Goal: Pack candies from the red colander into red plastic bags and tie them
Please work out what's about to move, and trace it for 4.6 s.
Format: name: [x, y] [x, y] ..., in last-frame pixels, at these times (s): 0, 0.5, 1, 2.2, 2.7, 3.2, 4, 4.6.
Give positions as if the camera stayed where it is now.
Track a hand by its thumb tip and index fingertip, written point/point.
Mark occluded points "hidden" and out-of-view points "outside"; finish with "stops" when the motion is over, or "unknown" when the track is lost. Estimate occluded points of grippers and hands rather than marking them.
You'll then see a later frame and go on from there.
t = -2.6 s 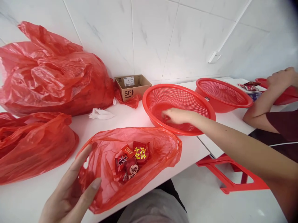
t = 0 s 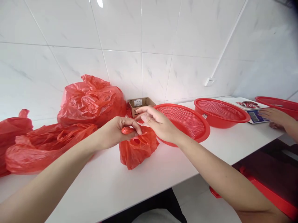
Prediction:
red plastic bag: [137, 147] [138, 158] [147, 150] [142, 176] [142, 174] [141, 174] [140, 174] [143, 176]
left hand: [135, 134]/[139, 136] [131, 137]/[134, 132] [129, 164]/[131, 174] [130, 167]/[135, 155] [131, 171]/[137, 162] [141, 175]/[145, 166] [115, 173]/[129, 165] [144, 156]/[145, 164]
right hand: [142, 117]/[136, 116] [146, 123]/[148, 132] [153, 117]/[155, 123] [152, 146]/[150, 149] [151, 148]/[149, 150] [149, 166]/[147, 154] [156, 150]/[156, 156] [138, 145]/[137, 131]

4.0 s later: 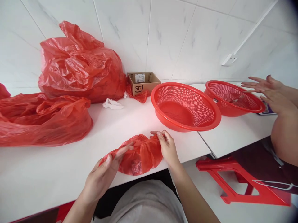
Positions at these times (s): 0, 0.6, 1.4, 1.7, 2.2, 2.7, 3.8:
red plastic bag: [139, 156] [143, 162] [137, 156] [143, 158] [138, 154] [136, 149] [127, 158]
left hand: [111, 154]/[127, 148] [145, 140]/[146, 148] [137, 135]/[138, 145] [139, 139]/[142, 145] [134, 132]/[124, 137] [132, 140]/[128, 135] [128, 133]/[132, 132]
right hand: [158, 133]/[156, 139] [139, 128]/[138, 111] [132, 148]/[133, 148] [142, 127]/[132, 127] [152, 123]/[155, 130] [144, 134]/[140, 129] [137, 133]/[134, 133]

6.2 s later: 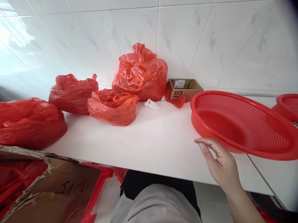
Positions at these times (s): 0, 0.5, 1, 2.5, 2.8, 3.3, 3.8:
red plastic bag: hidden hidden hidden hidden [106, 70] [166, 125] [174, 141]
red plastic colander: [288, 108] [288, 108] outside [235, 112] [232, 110] stops

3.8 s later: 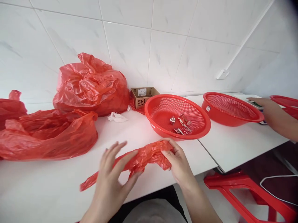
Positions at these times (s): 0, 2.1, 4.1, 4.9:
red plastic bag: [142, 158] [118, 177] [146, 170] [155, 167]
left hand: [132, 168]/[129, 153] [85, 148]/[83, 152] [121, 172]/[116, 162] [127, 162]/[126, 149]
right hand: [161, 147]/[159, 144] [153, 166]/[160, 173] [179, 172]/[159, 174] [170, 122]/[169, 120]

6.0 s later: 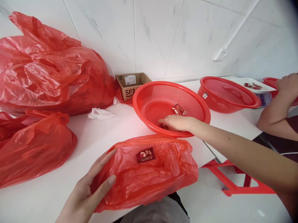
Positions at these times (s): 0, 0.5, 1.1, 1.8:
dark red candy packet with gold lettering: [164, 126] [155, 149] [135, 174] [135, 174]
right hand: [166, 130]/[161, 128] [159, 148]/[148, 136] [182, 131]/[172, 123] [173, 125]/[165, 122]

